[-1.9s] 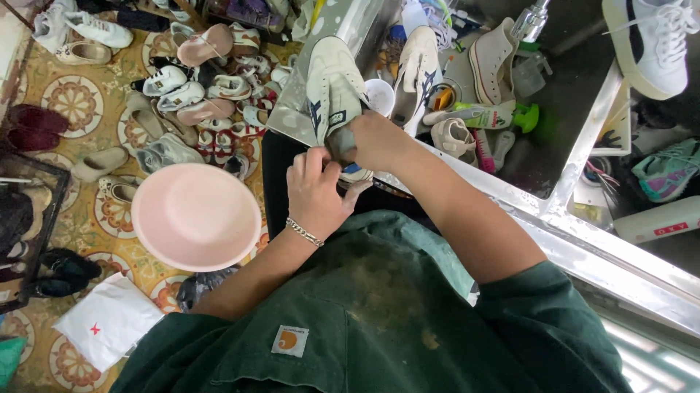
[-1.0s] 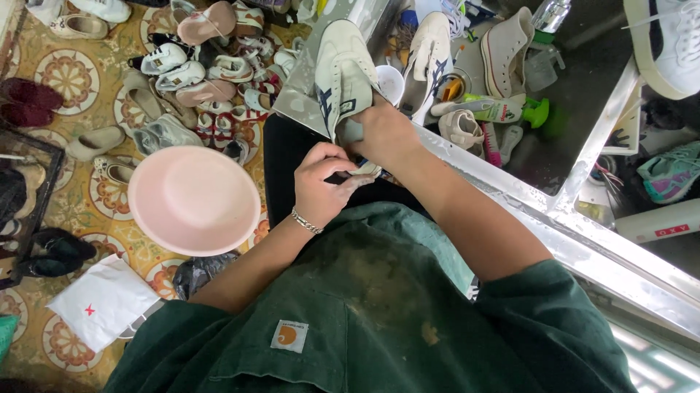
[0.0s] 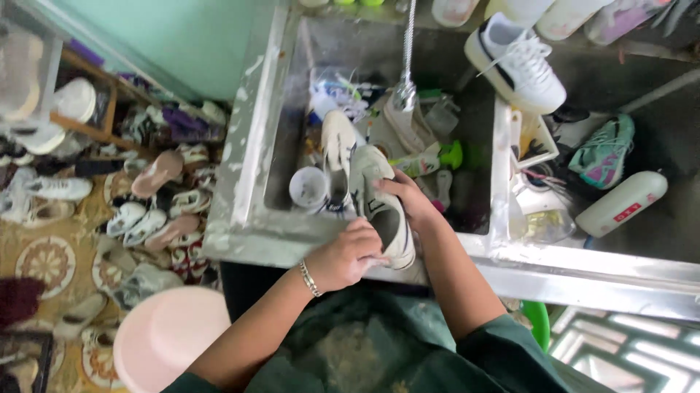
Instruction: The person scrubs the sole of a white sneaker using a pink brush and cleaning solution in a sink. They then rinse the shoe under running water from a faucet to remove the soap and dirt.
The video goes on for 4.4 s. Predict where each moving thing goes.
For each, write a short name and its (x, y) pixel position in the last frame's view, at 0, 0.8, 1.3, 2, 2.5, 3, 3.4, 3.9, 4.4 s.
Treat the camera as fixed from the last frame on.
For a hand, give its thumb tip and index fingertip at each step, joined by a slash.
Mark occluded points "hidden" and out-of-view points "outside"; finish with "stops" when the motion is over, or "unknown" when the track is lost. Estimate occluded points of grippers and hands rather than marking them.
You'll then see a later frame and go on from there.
white laceless sneaker with navy stripes: (381, 204) (414, 158) (403, 168) (405, 168) (402, 161) (401, 143) (396, 145) (407, 135) (409, 134)
left hand: (387, 257)/(375, 259) (429, 25)/(430, 7) (397, 127)/(382, 130) (396, 116)/(388, 122) (391, 122)/(391, 100) (405, 128)/(381, 107) (392, 124)/(388, 130) (386, 150)/(393, 113) (393, 144)/(396, 110)
right hand: (365, 179)/(375, 166) (421, 132)/(427, 134) (409, 133)/(421, 134) (411, 126)/(416, 136) (410, 117)/(424, 119) (415, 120)/(419, 115) (394, 130)/(404, 120) (422, 109)/(404, 125) (410, 121)/(413, 142)

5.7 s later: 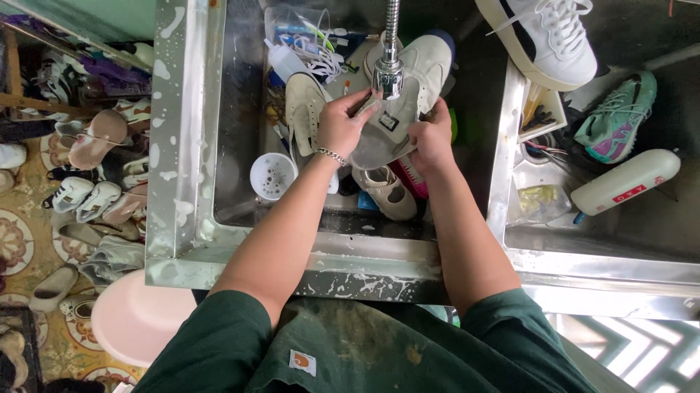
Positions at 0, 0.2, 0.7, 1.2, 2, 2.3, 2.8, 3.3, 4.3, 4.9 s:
white laceless sneaker with navy stripes: (402, 104) (404, 113) (394, 114) (383, 135) (386, 135) (386, 123) (378, 122) (394, 117) (382, 128) (367, 135)
left hand: (378, 106)/(374, 88) (387, 118)/(390, 101) (365, 138)/(369, 90) (376, 112)/(378, 108) (378, 113)/(370, 70) (387, 127)/(358, 76) (370, 112)/(356, 86) (365, 122)/(374, 75) (356, 76)/(359, 84) (371, 134)/(358, 97)
right hand: (413, 142)/(420, 95) (420, 139)/(441, 87) (412, 131)/(424, 93) (398, 115)/(402, 107) (409, 143)/(407, 117) (408, 134)/(393, 107) (384, 130)/(392, 97) (410, 130)/(420, 91) (391, 130)/(398, 114) (382, 146)/(378, 119)

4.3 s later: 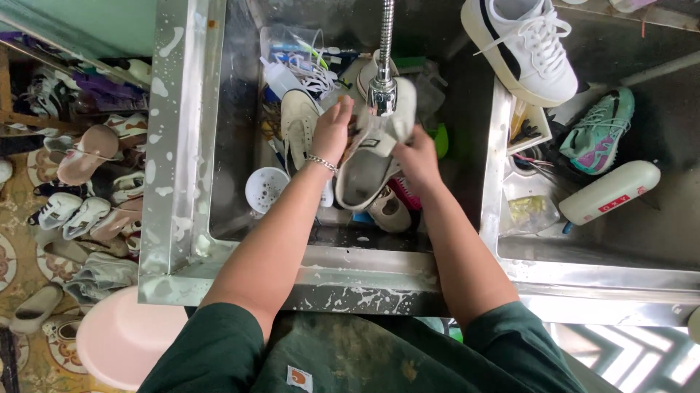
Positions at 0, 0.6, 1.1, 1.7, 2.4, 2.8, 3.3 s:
white laceless sneaker with navy stripes: (375, 142) (360, 149) (369, 151) (391, 125) (382, 130) (407, 113) (430, 139)
left hand: (349, 93)/(352, 100) (365, 148)/(351, 113) (363, 151)/(361, 108) (376, 141)/(367, 128) (354, 145)/(355, 124) (363, 146)/(369, 132) (398, 159)/(393, 156)
right hand: (384, 144)/(390, 129) (375, 160)/(371, 133) (393, 158)/(384, 130) (406, 138)/(404, 117) (392, 131)/(395, 119) (417, 138)/(434, 100) (432, 176)/(467, 144)

